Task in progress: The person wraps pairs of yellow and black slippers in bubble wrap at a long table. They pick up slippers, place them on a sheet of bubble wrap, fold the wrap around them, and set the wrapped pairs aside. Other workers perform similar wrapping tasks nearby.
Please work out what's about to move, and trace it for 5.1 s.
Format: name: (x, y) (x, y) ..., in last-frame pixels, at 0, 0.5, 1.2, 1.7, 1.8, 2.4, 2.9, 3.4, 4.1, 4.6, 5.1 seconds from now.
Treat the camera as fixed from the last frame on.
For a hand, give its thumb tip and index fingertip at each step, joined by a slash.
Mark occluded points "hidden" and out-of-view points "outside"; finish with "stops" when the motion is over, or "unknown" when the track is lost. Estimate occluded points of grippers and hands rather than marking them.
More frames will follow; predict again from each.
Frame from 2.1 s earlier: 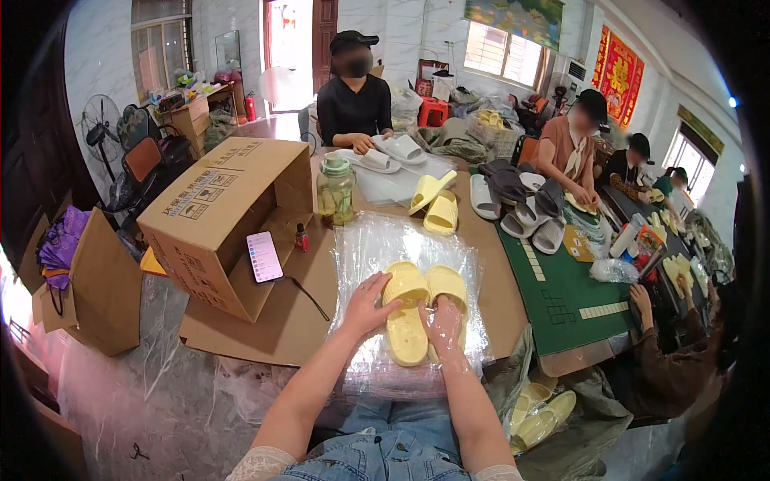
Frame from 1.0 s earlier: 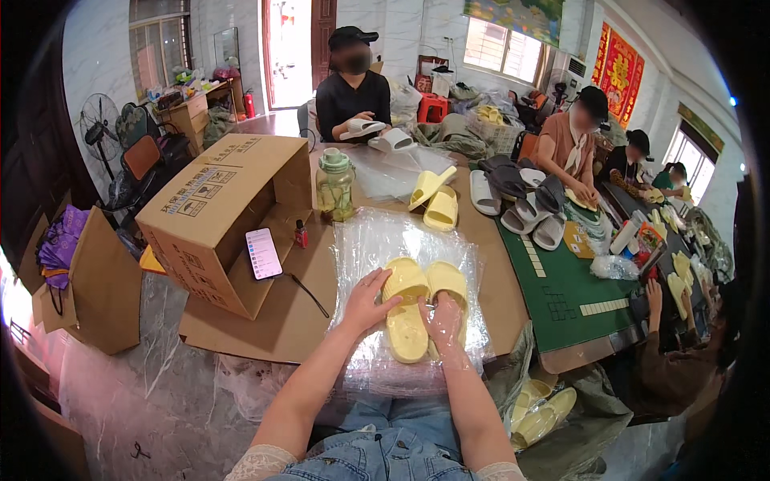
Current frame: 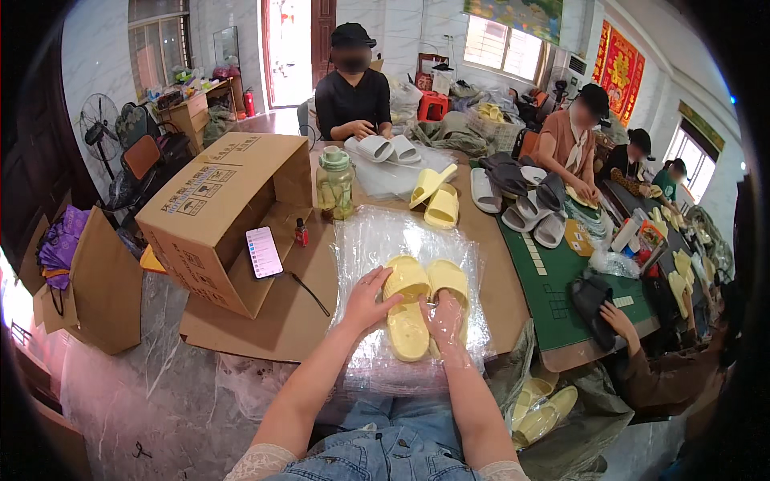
pair of yellow slippers in clear bag: (426, 304) (426, 305) (426, 306) (450, 343) (480, 363) (564, 414) (552, 419) (567, 416) stops
pair of black slippers: (594, 309) (594, 309) (594, 309) (594, 309) (594, 309) (594, 309) (594, 309) (595, 301) (556, 327) (558, 326) (521, 354)
clear plastic bag: hidden hidden hidden hidden (425, 303) (425, 303) (425, 303) (425, 303) (425, 303) (415, 298) (409, 297)
left hand: (399, 299)/(390, 269) (398, 299)/(388, 270) (397, 299)/(389, 270) (391, 291)/(387, 275) (392, 292)/(388, 279) (387, 289)/(385, 280) (386, 291)/(385, 281) (396, 295)/(393, 283) (420, 364)/(420, 325) (412, 333)/(419, 309) (406, 316)/(410, 303)
right hand: (422, 296)/(437, 298) (415, 315)/(432, 300) (421, 299)/(437, 301) (452, 341)/(463, 345) (482, 364)/(492, 367) (561, 415)/(553, 415) (545, 427)/(546, 429) (581, 316)/(593, 300) (540, 323)/(553, 326) (541, 323)/(550, 328) (513, 364)/(518, 357)

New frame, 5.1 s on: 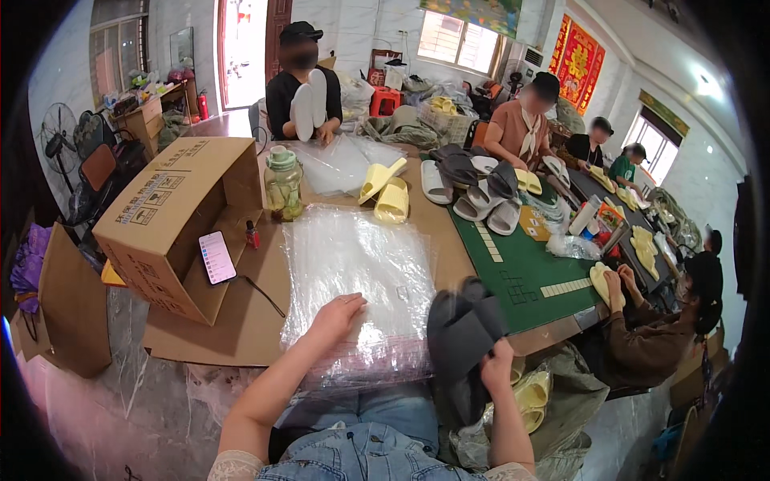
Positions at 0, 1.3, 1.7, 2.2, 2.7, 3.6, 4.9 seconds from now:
pair of black slippers: (467, 343) (377, 295) stops
clear plastic bag: (359, 292) (375, 301) stops
left hand: (361, 312)/(365, 298) (394, 366)/(414, 345) (360, 316)/(360, 285) (338, 293)/(337, 271) (334, 290)/(335, 271) stops
right hand: (475, 351)/(480, 344) (371, 294)/(382, 296) (364, 302)/(380, 292) (372, 303)/(384, 290) stops

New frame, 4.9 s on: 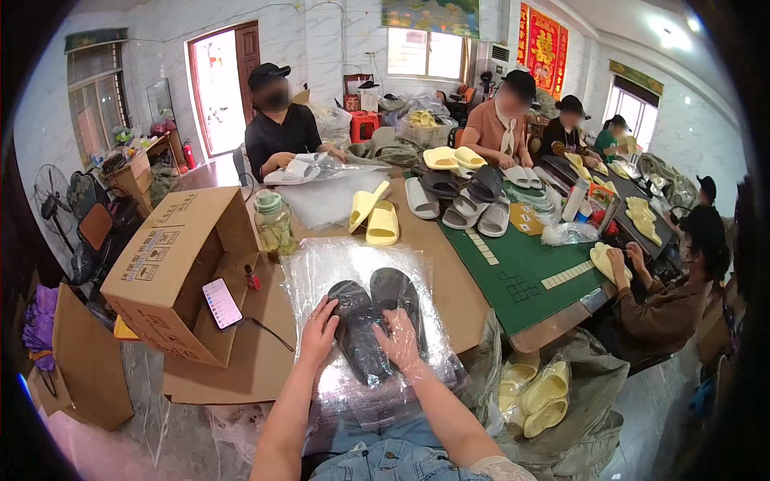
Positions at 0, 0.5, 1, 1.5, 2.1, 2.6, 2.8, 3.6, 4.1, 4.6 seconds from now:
right hand: (375, 326)/(384, 312) (374, 327)/(384, 314) (375, 327)/(384, 315) (374, 327)/(384, 315) (374, 327)/(384, 314) (374, 326)/(384, 314) (376, 325)/(385, 313) (398, 398)/(389, 380) (379, 335)/(398, 327) (380, 327)/(391, 330)

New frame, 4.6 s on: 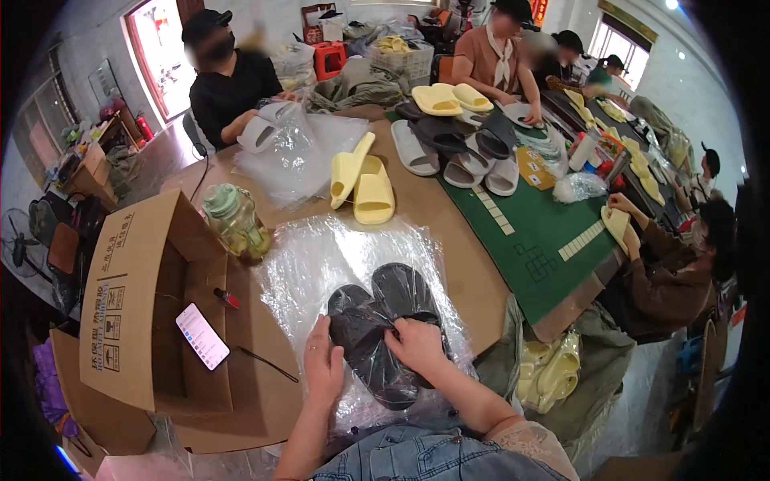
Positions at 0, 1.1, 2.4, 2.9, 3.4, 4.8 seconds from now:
pair of black slippers: (385, 331) (566, 373) hidden hidden hidden hidden
pair of black slippers: (466, 135) (466, 135) (463, 136) (475, 202) (466, 251) (502, 253)
clear plastic bag: (383, 333) (564, 376) hidden hidden hidden hidden
left hand: (341, 347)/(329, 321) (336, 352)/(331, 330) (348, 356)/(336, 335) (351, 356)/(338, 337) (351, 351)/(339, 332) (387, 375)/(367, 336)
right hand: (389, 333)/(402, 334) (576, 366)/(578, 371) (467, 143)/(465, 130) (465, 241)/(467, 242) (498, 252)/(494, 224) (498, 240)/(508, 240)

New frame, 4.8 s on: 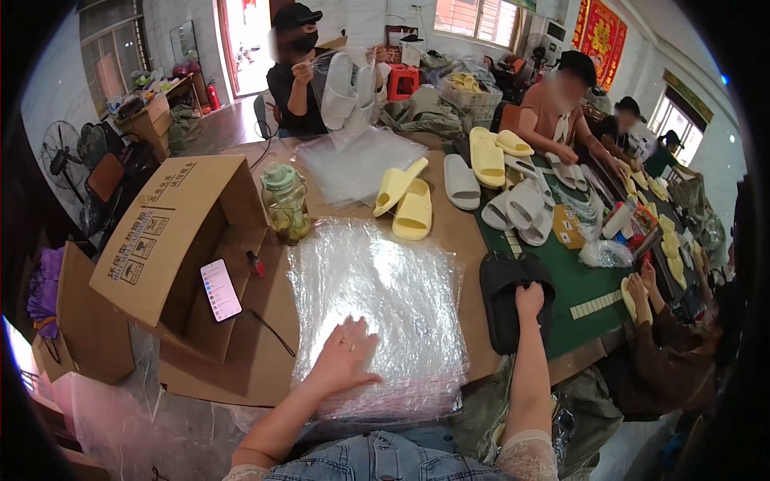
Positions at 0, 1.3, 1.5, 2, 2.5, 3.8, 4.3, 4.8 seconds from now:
pair of black slippers: (517, 298) (440, 381) (413, 355) (399, 313) (400, 319) (574, 430) (559, 421) (559, 421)
clear plastic bag: (377, 315) (379, 319) (389, 325) (382, 320) (393, 327) (573, 432) (559, 422) (559, 422)
left hand: (378, 377)/(372, 335) (415, 362)/(421, 350) (418, 376)/(429, 362) (393, 402)/(403, 378) (368, 335)/(359, 300) (352, 334)/(350, 307) stops
right hand: (517, 285)/(526, 288) (437, 382)/(452, 380) (416, 354)/(430, 355) (394, 320)/(408, 313) (433, 361)/(434, 359) (578, 425)/(585, 427) (490, 381)/(499, 369) (581, 368)/(587, 359)

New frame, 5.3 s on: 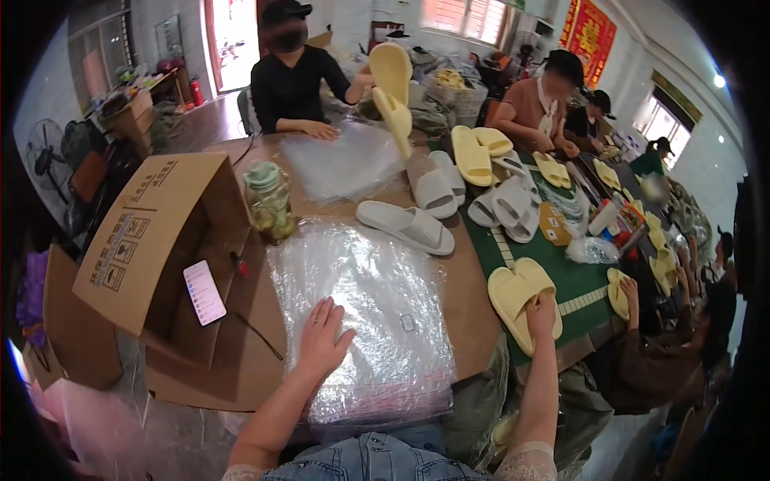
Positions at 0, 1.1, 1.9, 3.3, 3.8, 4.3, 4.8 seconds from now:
pair of yellow slippers: (525, 301) (454, 384) (436, 403) (380, 353) (385, 321) (379, 334) (377, 318)
left hand: (352, 333)/(341, 309) (368, 364)/(372, 346) (379, 364)/(383, 341) (387, 373)/(391, 369) (365, 386)/(370, 384) (387, 359)/(386, 321) (419, 415)/(439, 390)
right hand: (531, 303)/(537, 303) (463, 395)/(466, 377) (434, 409)/(450, 405) (379, 358)/(393, 350) (383, 321)/(398, 317) (372, 345)/(382, 331) (373, 322)/(383, 318)

